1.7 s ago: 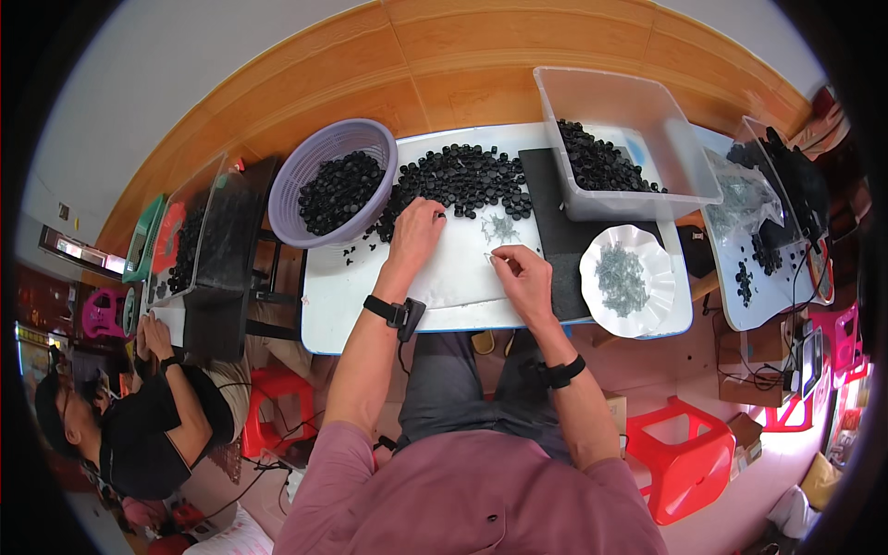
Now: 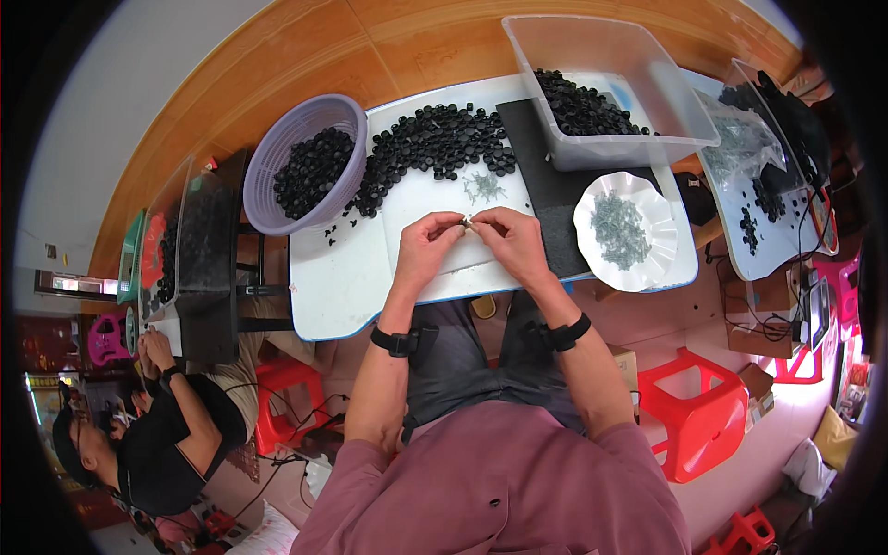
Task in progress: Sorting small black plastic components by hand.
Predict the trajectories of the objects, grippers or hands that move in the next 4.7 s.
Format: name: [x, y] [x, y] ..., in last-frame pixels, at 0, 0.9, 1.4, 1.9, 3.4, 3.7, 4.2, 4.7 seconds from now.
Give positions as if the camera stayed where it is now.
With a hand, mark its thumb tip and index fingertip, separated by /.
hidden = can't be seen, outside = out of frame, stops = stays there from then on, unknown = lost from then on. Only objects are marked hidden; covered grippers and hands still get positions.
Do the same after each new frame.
small black plastic insert: [462, 222] [465, 222] [458, 221] [466, 225] [477, 223] [475, 220] [476, 209] [468, 217]
round black plastic cap: hidden hidden hidden hidden [441, 198] [448, 216] [455, 217] [458, 219]
left hand: [460, 229]/[462, 218] [460, 226]/[462, 212] [458, 225]/[457, 215] [461, 231]/[458, 222] [442, 206]/[439, 192] [453, 222]/[447, 205] [461, 225]/[452, 209] [463, 228]/[457, 213]

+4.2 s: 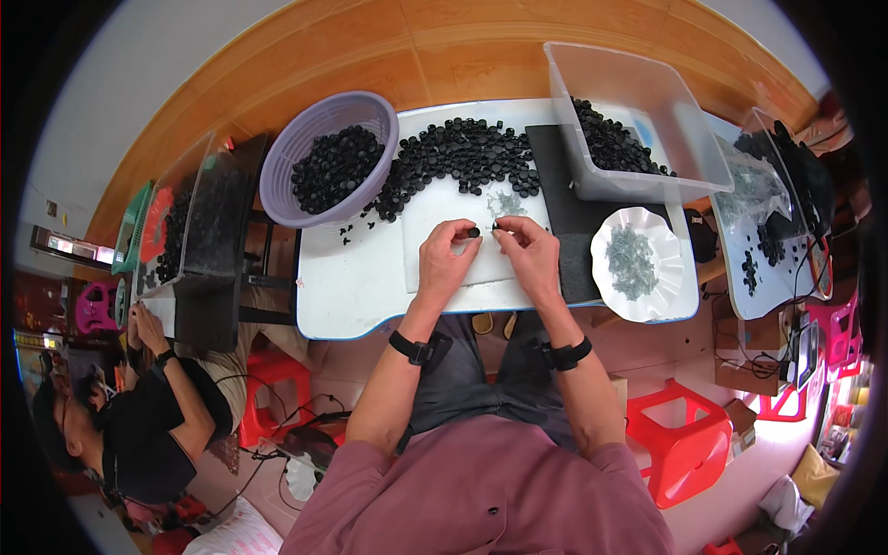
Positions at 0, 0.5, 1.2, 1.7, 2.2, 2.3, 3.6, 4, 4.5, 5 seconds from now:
right hand: [496, 234]/[499, 223] [489, 241]/[490, 229] [493, 240]/[491, 231] [491, 238]/[493, 232] [492, 235]/[492, 230] [492, 234]/[491, 229] [493, 230]/[493, 231] [485, 228]/[484, 228] [492, 230]/[484, 224] [514, 220]/[509, 215]

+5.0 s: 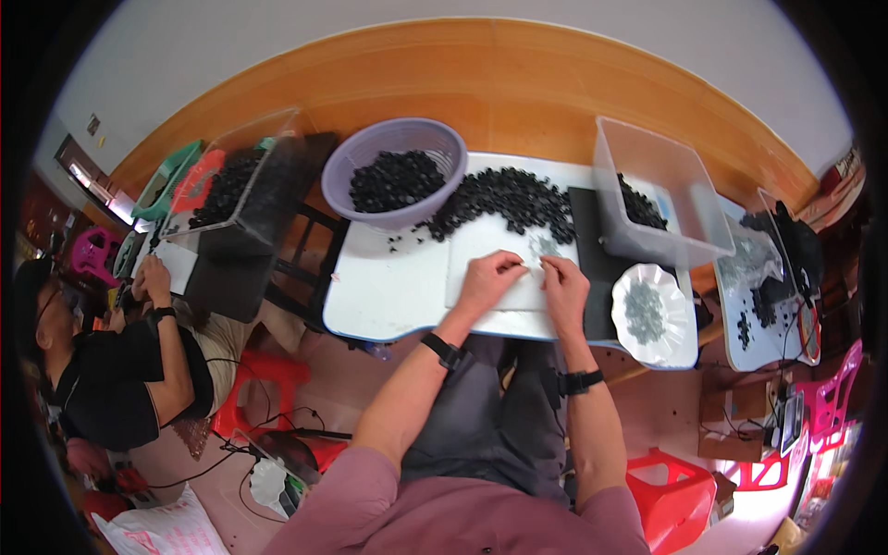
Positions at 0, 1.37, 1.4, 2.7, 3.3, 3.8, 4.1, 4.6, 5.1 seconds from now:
small black plastic insert: hidden hidden hidden [490, 230] [520, 263] [521, 268] stops
left hand: [524, 268]/[520, 262] [483, 215]/[480, 203] [489, 224]/[486, 212] [489, 232]/[493, 220] [517, 269]/[518, 258] [520, 275]/[525, 263] stops

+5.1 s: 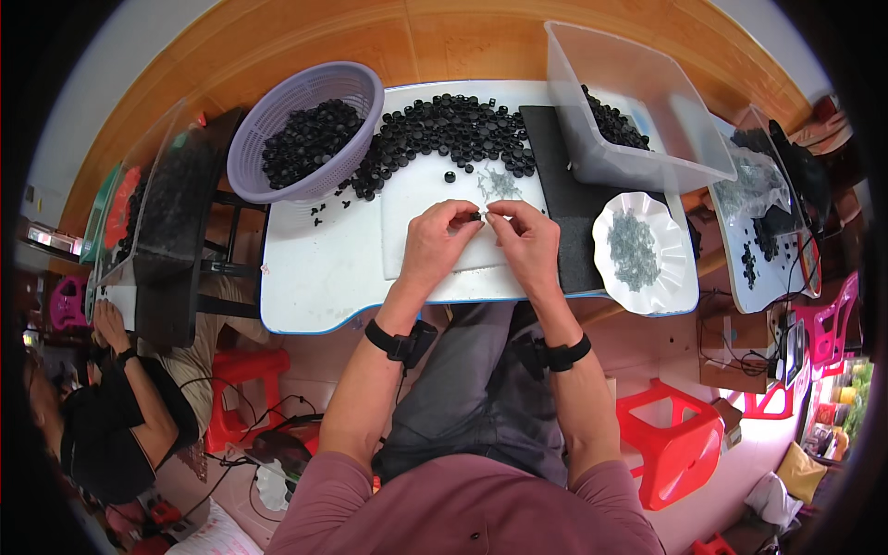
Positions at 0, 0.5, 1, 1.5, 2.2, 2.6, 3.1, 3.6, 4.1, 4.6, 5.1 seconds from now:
small black plastic insert: [476, 216] [476, 215] [479, 212] [483, 218] [489, 206] [490, 203] hidden hidden hidden hidden hidden
round black plastic cap: [450, 176] [450, 176] [450, 176] [450, 176] [461, 182] [479, 205] [484, 208] stops
left hand: [478, 224]/[474, 209] [478, 223]/[474, 208] [476, 221]/[472, 208] [479, 226]/[476, 208] [464, 197]/[455, 179] [476, 214]/[471, 196] [480, 217]/[478, 199] [481, 218]/[477, 199] [485, 219]/[480, 202] stops

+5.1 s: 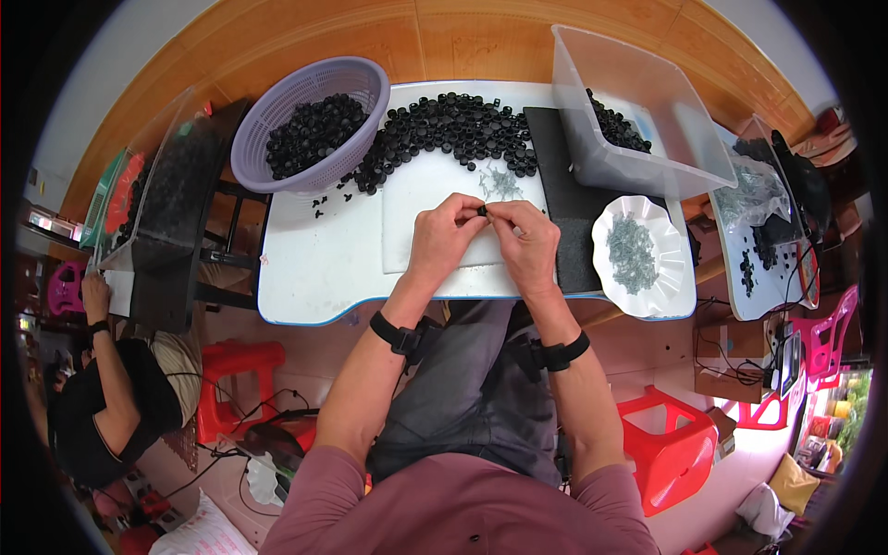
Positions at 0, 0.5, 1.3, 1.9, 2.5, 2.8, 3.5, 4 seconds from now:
round black plastic cap: [481, 211] [476, 205] [470, 203] [464, 197] hidden hidden hidden hidden
round black plastic cap: hidden hidden hidden hidden hidden [467, 163] [460, 192] [464, 196]
left hand: [485, 218]/[477, 205] [480, 211]/[478, 196] [479, 212]/[479, 200] [474, 203]/[472, 193] [390, 112]/[387, 89] [466, 170]/[470, 159] [463, 201]/[460, 189] [465, 204]/[463, 191]
right hand: [495, 214]/[493, 206] [493, 215]/[486, 195] [509, 208]/[519, 183] [497, 190]/[506, 200] [499, 186]/[508, 201] [501, 185]/[508, 201] [486, 203]/[493, 189] [489, 208]/[495, 200]

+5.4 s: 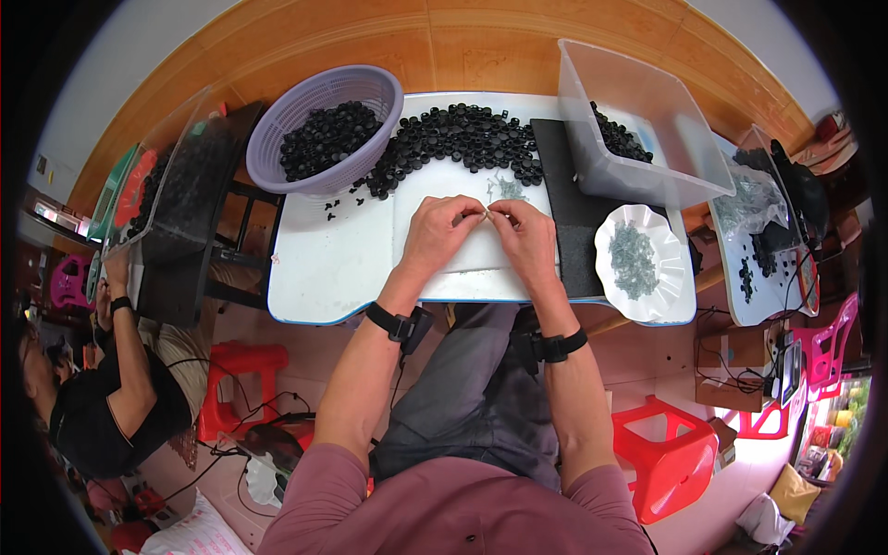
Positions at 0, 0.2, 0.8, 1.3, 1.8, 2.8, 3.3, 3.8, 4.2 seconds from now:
left hand: [482, 220]/[481, 210] [481, 217]/[483, 209] [479, 217]/[481, 207] [482, 221]/[482, 211] [477, 216]/[480, 210] [458, 215]/[460, 197] [469, 220]/[468, 204] [474, 219]/[471, 202] [470, 213]/[464, 196]
right hand: [494, 214]/[495, 208] [494, 214]/[495, 209] [492, 217]/[494, 213] [494, 216]/[496, 212] [494, 213]/[496, 211] [505, 214]/[508, 211] [502, 211]/[506, 208] [516, 204]/[514, 196] [506, 204]/[510, 201]

